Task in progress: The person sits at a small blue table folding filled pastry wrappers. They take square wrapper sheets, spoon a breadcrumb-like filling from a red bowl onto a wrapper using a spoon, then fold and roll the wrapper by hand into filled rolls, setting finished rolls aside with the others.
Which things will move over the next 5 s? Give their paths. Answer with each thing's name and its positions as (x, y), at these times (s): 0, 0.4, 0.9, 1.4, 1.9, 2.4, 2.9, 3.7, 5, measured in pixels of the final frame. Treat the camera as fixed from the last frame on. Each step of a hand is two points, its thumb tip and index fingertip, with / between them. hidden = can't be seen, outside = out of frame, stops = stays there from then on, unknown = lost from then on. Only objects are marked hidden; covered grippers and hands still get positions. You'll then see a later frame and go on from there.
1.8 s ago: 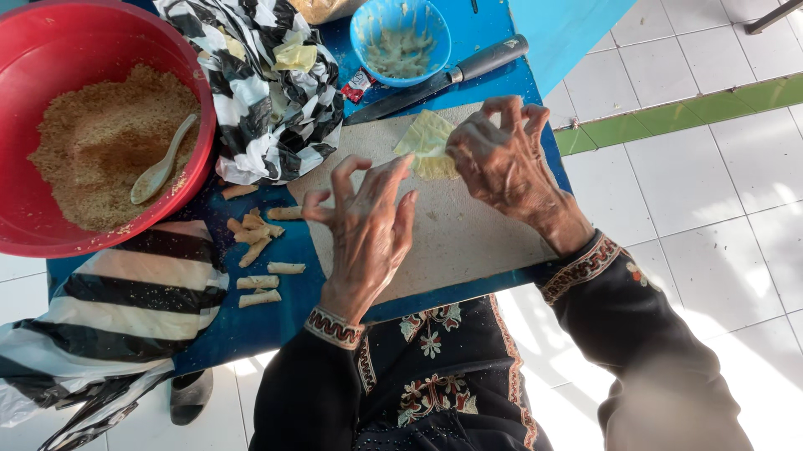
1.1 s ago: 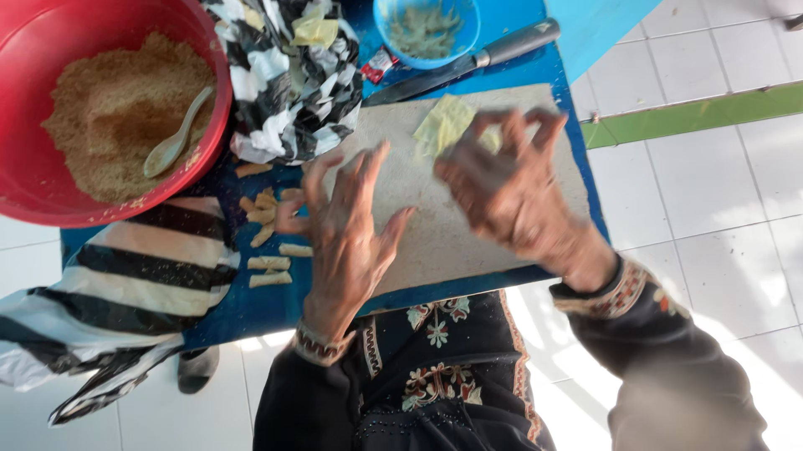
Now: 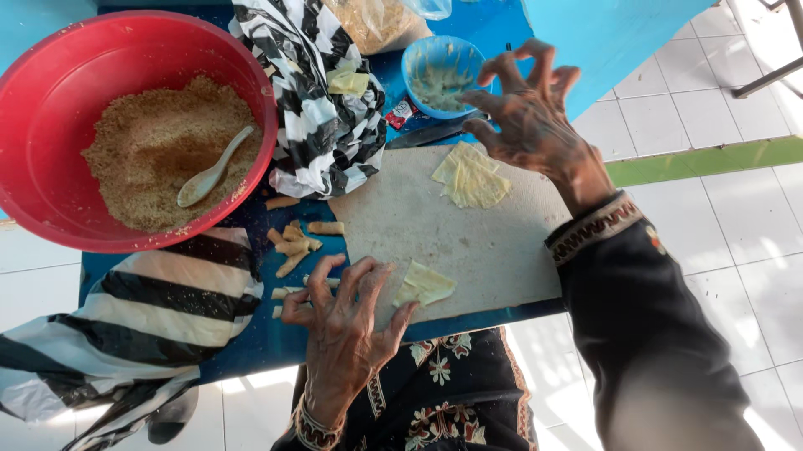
pale yellow pastry wrapper: (424, 286) (422, 293) (421, 295) (414, 299) (409, 298) (415, 297) (419, 299) (413, 300) hidden
left hand: (416, 309)/(387, 270) (427, 321)/(390, 278) (421, 332)/(396, 290) (413, 334)/(397, 307) (411, 332)/(395, 309) (408, 322)/(392, 308) (403, 312)/(391, 306) (402, 308)/(390, 302) (396, 296)/(388, 276)
right hand: (471, 138)/(468, 113) (460, 141)/(457, 118) (455, 146)/(460, 123) (440, 284)/(416, 272) (450, 290)/(414, 278) (467, 310)/(431, 279) (468, 284)/(437, 268) (460, 279)/(437, 266) (249, 130)/(252, 121)

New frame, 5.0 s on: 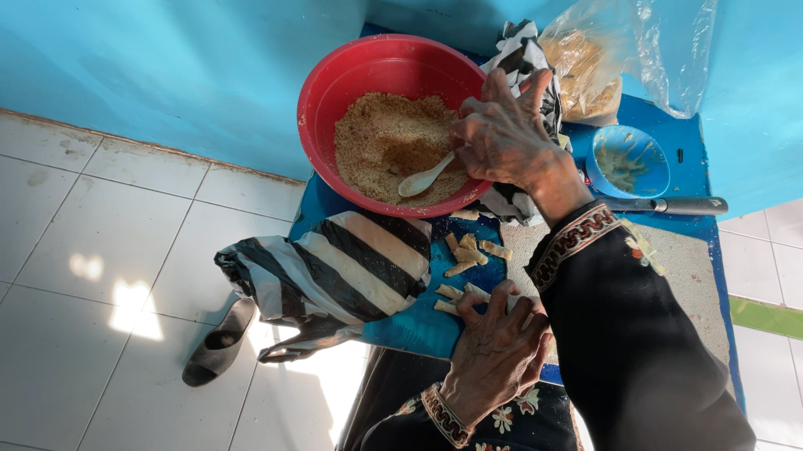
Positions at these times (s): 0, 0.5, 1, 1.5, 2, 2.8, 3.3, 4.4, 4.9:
white plastic spoon: (427, 177) (418, 170) (402, 159) (408, 159) (443, 154) (596, 336) (585, 345) (579, 344) (578, 343)
pale yellow pastry wrapper: hidden hidden hidden hidden (555, 334) (568, 347) stops
left hand: (548, 340)/(541, 319) (547, 343)/(541, 322) (540, 342)/(530, 325) (539, 343)/(531, 324) (537, 338)/(530, 325) (539, 347)/(539, 332) (541, 353)/(535, 335) (541, 352)/(539, 340) (533, 362)/(559, 349)
right hand: (457, 155)/(460, 148) (465, 162)/(462, 156) (425, 154)/(424, 150) (438, 146)/(442, 152) (486, 145)/(478, 138) (641, 337)/(631, 329) (628, 357)/(625, 344) (622, 369)/(622, 355) (619, 368)/(621, 355)

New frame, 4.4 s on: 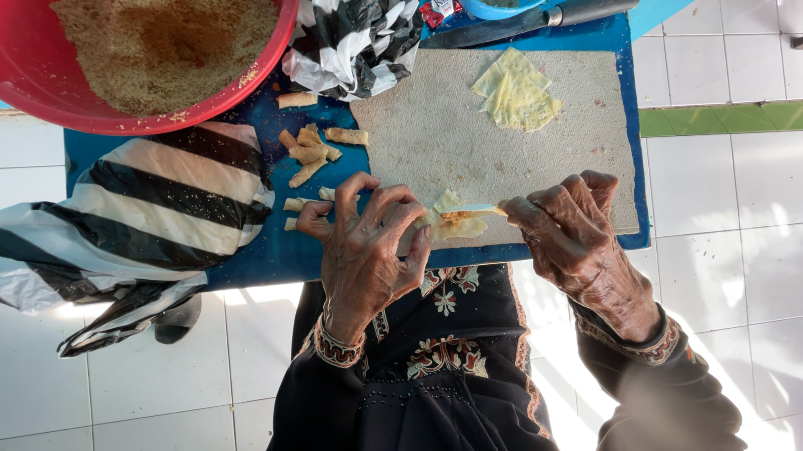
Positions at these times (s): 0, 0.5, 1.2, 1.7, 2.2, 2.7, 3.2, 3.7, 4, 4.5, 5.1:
white plastic spoon: (469, 208) (469, 207) (471, 209) (475, 212) (476, 213) (485, 133) (221, 58) stops
left hand: (425, 229)/(419, 217) (421, 241)/(441, 221) (420, 236)/(427, 217) (421, 236)/(427, 221) (423, 234)/(423, 223) (420, 230)/(422, 211) (423, 227)/(416, 209) (419, 233)/(408, 214) (414, 232)/(409, 227) (422, 237)/(417, 227) (428, 238)/(431, 224)
right hand: (511, 223)/(505, 209) (507, 223)/(504, 209) (515, 223)/(510, 207) (522, 229)/(517, 212) (521, 225)/(518, 212) (532, 140)/(515, 128) (372, 112)/(367, 88) (482, 237)/(486, 223) (479, 236)/(483, 219) (473, 234)/(476, 218) (464, 238)/(466, 219)

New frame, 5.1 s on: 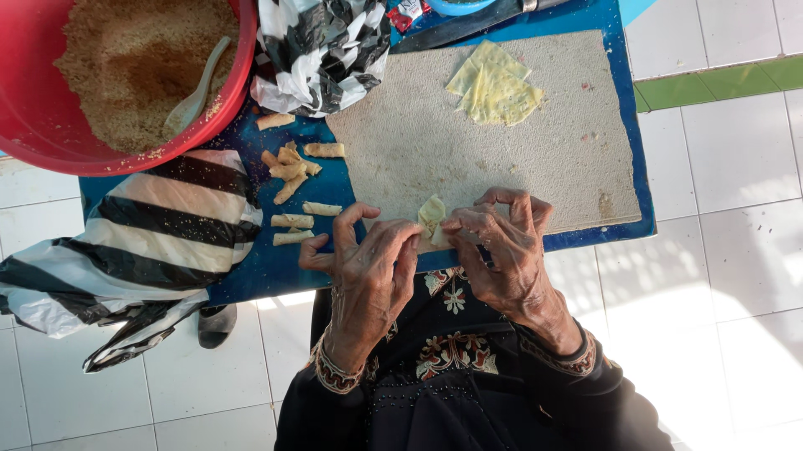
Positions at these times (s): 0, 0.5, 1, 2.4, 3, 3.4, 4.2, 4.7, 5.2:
left hand: (416, 243)/(416, 229) (417, 250)/(418, 236) (418, 242)/(417, 227) (423, 244)/(425, 227) (423, 235)/(422, 224) (424, 234)/(424, 218) (419, 225)/(423, 213) (421, 223)/(425, 209) (422, 217)/(425, 199)
right hand: (455, 239)/(451, 221) (448, 248)/(441, 227) (439, 253)/(436, 226) (444, 236)/(436, 214) (442, 235)/(436, 210) (436, 231)/(439, 210) (440, 226)/(439, 208) (446, 226)/(441, 205) (445, 223)/(445, 198)

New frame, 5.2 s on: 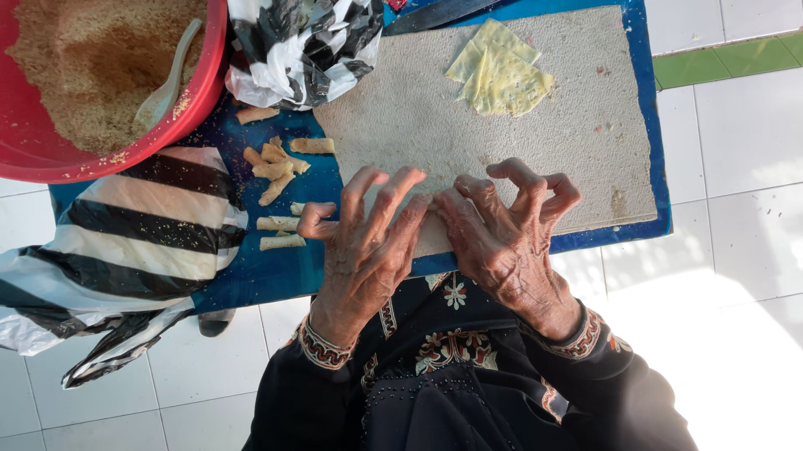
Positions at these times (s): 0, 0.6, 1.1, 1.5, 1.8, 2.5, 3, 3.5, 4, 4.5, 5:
pale yellow pastry wrapper: (430, 204) (430, 195) (429, 178) (434, 172) (392, 167) (331, 182) (285, 194) stops
pale yellow pastry wrapper: (503, 74) (503, 74) (503, 74) (503, 74) (503, 74) (503, 74) (489, 77) (493, 79) (528, 98) (514, 112) (513, 104)
left hand: (418, 214)/(422, 196) (420, 216)/(419, 179) (405, 210)/(420, 170) (415, 206)/(425, 171) (402, 205)/(376, 164) (398, 219)/(353, 168) (435, 193)/(400, 135) (501, 169)/(471, 49) (501, 169)/(482, 58) (493, 162)/(492, 95) (496, 166)/(495, 100)
right hand: (444, 221)/(443, 195) (452, 225)/(440, 197) (433, 213)/(440, 161) (448, 197)/(445, 160) (415, 185)/(400, 155) (530, 87)/(530, 61) (488, 74)/(477, 54) (509, 81)/(508, 57) (546, 106)/(535, 76) (523, 112)/(523, 94) (524, 110)/(529, 91)

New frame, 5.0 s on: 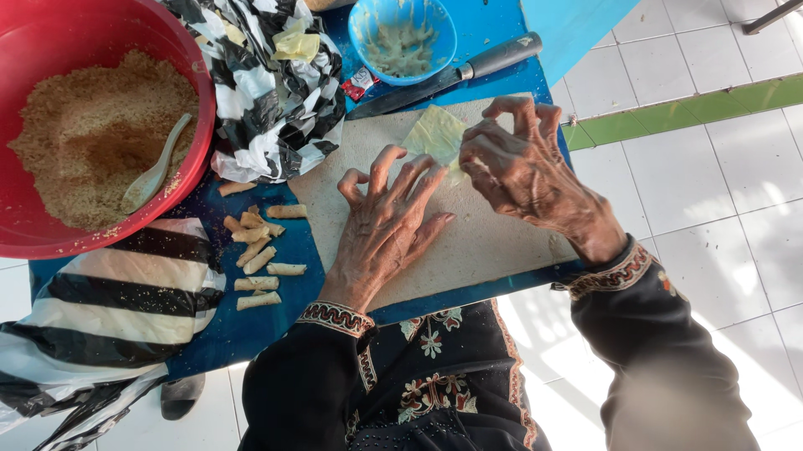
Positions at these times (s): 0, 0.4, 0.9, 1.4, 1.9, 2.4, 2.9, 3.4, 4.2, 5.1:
pale yellow pastry wrapper: (453, 174) (450, 176) (461, 164) (461, 160) (440, 238) (391, 255) (391, 265) stops
left hand: (449, 223)/(442, 169) (454, 218)/(443, 166) (443, 183)/(440, 172) (437, 181)/(437, 168) (413, 245)/(406, 238) (371, 271)/(359, 271) (371, 279)/(357, 255) (384, 288)/(366, 256) (393, 287)/(369, 255) (398, 288)/(369, 255)
right hand: (467, 177)/(468, 162) (470, 180)/(470, 165) (487, 178)/(461, 143) (477, 170)/(471, 153) (451, 251)/(446, 217) (419, 251)/(413, 211) (455, 173)/(451, 146) (437, 100)/(426, 76) (433, 102)/(427, 73) (428, 104)/(430, 75)

